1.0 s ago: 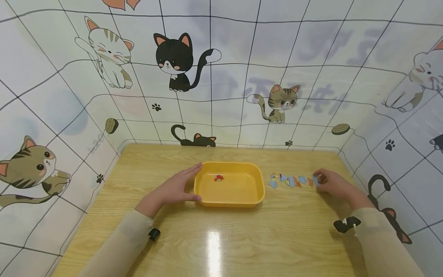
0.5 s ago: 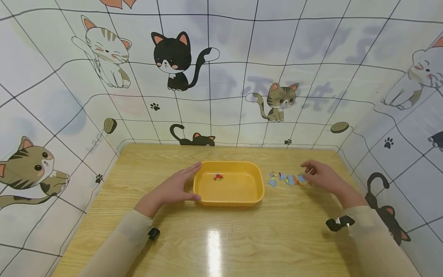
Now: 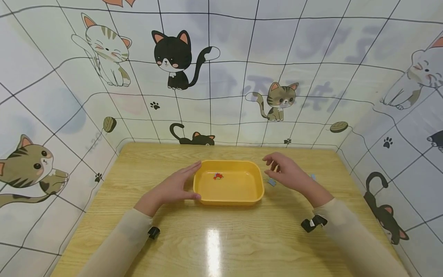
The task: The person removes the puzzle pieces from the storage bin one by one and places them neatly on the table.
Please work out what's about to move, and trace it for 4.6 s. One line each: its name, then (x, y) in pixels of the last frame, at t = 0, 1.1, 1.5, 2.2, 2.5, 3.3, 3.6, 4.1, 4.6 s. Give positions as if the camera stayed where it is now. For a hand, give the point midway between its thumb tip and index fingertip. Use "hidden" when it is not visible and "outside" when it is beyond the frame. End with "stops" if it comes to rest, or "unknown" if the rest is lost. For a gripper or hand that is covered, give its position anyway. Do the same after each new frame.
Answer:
red and yellow puzzle piece: (218, 176) (218, 176) (217, 176) (216, 177) (217, 177) (225, 176) (234, 174) (250, 169) (266, 169)
right hand: (267, 167) (222, 176) (219, 179) (218, 182) (219, 182) (225, 179) (232, 176) (248, 171) (264, 169)

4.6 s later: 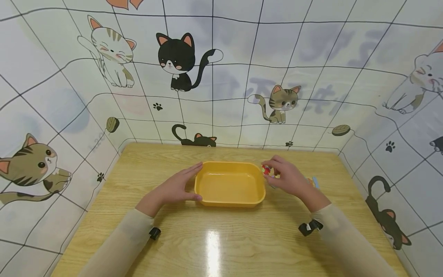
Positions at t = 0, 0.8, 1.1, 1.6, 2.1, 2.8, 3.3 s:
red and yellow puzzle piece: (268, 171) (299, 171) (311, 173) (326, 177) (324, 181) stops
right hand: (266, 171) (297, 171) (310, 173) (324, 178) (325, 182) stops

